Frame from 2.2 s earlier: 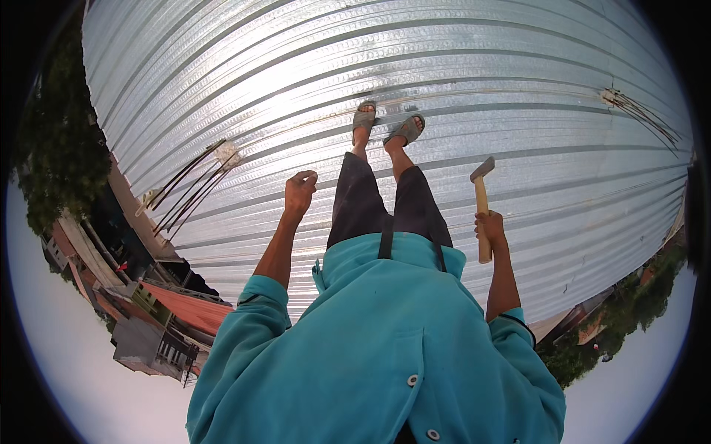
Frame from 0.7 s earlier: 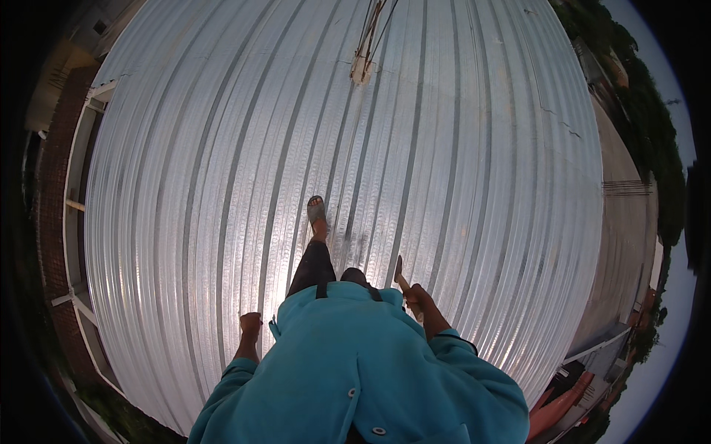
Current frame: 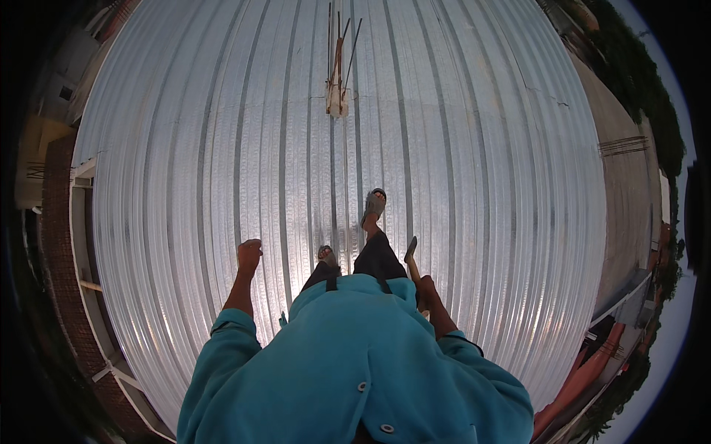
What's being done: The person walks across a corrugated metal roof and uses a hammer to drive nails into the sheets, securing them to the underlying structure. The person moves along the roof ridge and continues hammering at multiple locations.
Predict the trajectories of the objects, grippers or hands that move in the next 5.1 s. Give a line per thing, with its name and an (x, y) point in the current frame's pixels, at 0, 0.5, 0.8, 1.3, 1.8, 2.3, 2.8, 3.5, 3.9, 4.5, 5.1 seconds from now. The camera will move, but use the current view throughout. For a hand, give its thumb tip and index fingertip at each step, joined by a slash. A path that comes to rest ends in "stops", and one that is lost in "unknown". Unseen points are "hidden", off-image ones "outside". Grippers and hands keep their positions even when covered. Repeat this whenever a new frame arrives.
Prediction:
wooden-handled hatchet hammer: (413, 268) (436, 226) (456, 165) (444, 116) (451, 81) (444, 64) (446, 33) outside outside outside (357, 2)
left hand: (258, 242)/(261, 241) (307, 199)/(307, 201) (330, 136)/(329, 139) (339, 71)/(321, 75) (333, 68)/(332, 75) (329, 68)/(331, 76) (368, 49)/(368, 48) outside outside outside (345, 4)/(349, 3)
right hand: (411, 281)/(418, 284) (435, 237)/(441, 240) (450, 173)/(455, 176) (442, 125)/(448, 127) (449, 86)/(456, 93) (447, 69)/(454, 73) (450, 37)/(456, 41) outside (437, 5)/(439, 7) outside outside

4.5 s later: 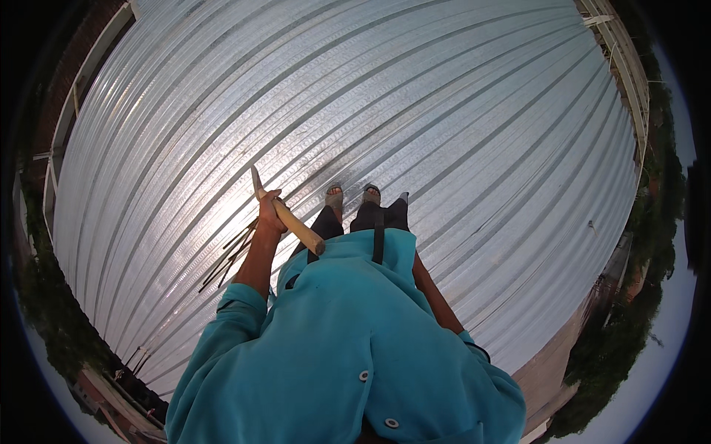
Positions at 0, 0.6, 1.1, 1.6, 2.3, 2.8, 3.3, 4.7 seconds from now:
wooden-handled hatchet hammer: (284, 214) (303, 234) (355, 227) (367, 248) (378, 253) (355, 244) (325, 248) (299, 211)
small metal nail: hidden hidden hidden hidden hidden hidden (307, 149) (317, 237)
left hand: (279, 190)/(276, 198) (293, 220)/(294, 227) (335, 219)/(340, 225) (346, 246)/(352, 250) (358, 252)/(364, 256) (340, 242)/(344, 242) (314, 249)/(307, 255) (318, 234)/(317, 231)
right hand: (388, 252)/(386, 254) (385, 162)/(382, 167) (405, 148)/(405, 153) (407, 155)/(408, 161) (400, 146)/(399, 154) (428, 107)/(424, 108) (309, 149)/(307, 149) (310, 198)/(299, 202)

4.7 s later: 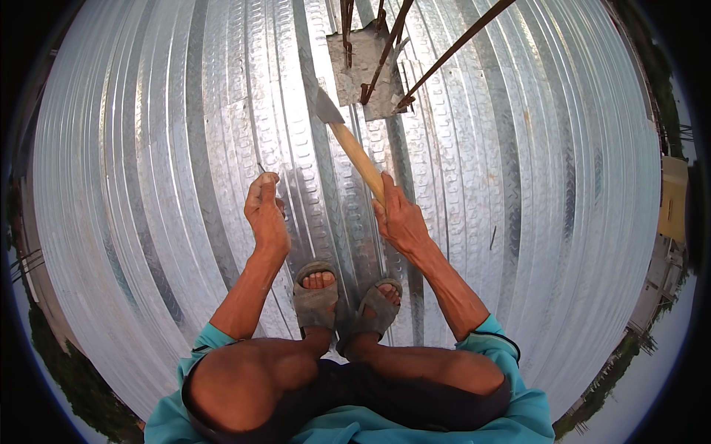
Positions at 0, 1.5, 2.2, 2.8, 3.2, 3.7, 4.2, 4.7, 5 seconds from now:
wooden-handled hatchet hammer: (358, 158) (369, 179) (402, 189) (383, 172) (397, 179) (392, 168) (392, 155) (395, 157) (399, 151)
small metal nail: (262, 170) (319, 145) (329, 126) (345, 130) (354, 131) (363, 129) stops
left hand: (268, 177)/(278, 178) (332, 139)/(329, 136) (338, 122)/(338, 122) (350, 129)/(349, 125) (358, 131)/(357, 128) (363, 133)/(362, 127) stops
right hand: (373, 205)/(383, 174) (377, 227)/(391, 198) (396, 224)/(418, 197) (376, 203)/(394, 178) (392, 209)/(407, 185) (389, 191)/(405, 168) (385, 171)/(398, 150) (383, 176)/(400, 158) (385, 169)/(405, 150)

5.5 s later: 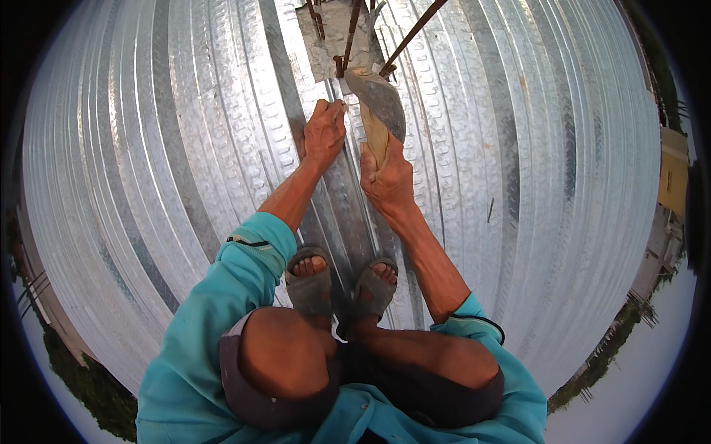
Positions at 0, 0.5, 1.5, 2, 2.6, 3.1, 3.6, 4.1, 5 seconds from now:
wooden-handled hatchet hammer: (377, 131) (369, 135) (383, 143) (365, 135) (361, 135) (362, 120) (375, 133) (359, 135) (371, 133)
left hand: (342, 112)/(342, 108) (343, 114)/(343, 111) (342, 107)/(339, 103) (340, 109)/(339, 106) (340, 110)/(340, 108) (342, 107)/(339, 101) (309, 133)/(302, 117) (304, 137)/(305, 123) (304, 138)/(305, 126)
right hand: (361, 151)/(380, 130) (359, 156)/(377, 139) (374, 160)/(386, 150) (360, 155)/(379, 125) (360, 154)/(376, 128) (360, 142)/(375, 121) (367, 161)/(392, 128) (356, 156)/(376, 124) (363, 147)/(385, 119)

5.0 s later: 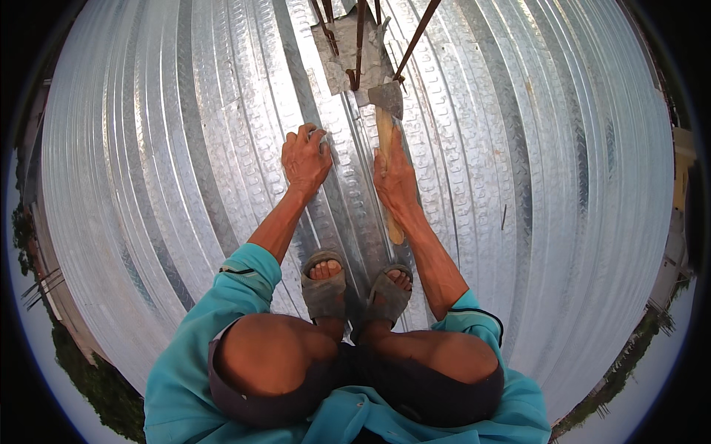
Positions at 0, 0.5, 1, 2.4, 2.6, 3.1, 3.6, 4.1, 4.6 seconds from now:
wooden-handled hatchet hammer: (386, 140) (398, 154) (373, 150) (373, 158) (389, 134) (391, 140) (416, 142) (379, 151) (387, 149)
right hand: (378, 153)/(398, 126) (381, 174)/(413, 147) (366, 160)/(384, 142) (374, 162)/(392, 136) (378, 143)/(405, 116) (376, 157)/(403, 123) (389, 163)/(415, 133) (379, 166)/(398, 138) (379, 156)/(394, 126)

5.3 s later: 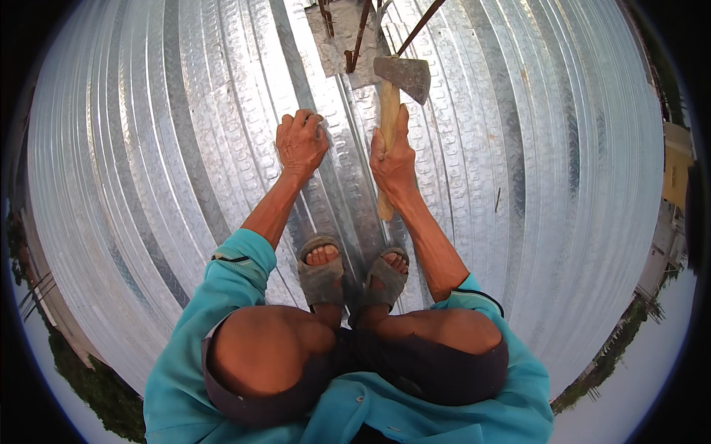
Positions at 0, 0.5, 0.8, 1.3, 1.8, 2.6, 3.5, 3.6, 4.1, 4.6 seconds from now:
wooden-handled hatchet hammer: (390, 120) (377, 155) (434, 153) (514, 354) outside outside outside outside outside outside
left hand: (317, 129)/(319, 123) (319, 138)/(321, 131) (313, 156)/(312, 144) (225, 347)/(219, 328) unknown
right hand: (368, 141)/(391, 110) (374, 154)/(390, 126) (428, 171)/(447, 141) (508, 364)/(521, 340) outside outside outside outside outside outside

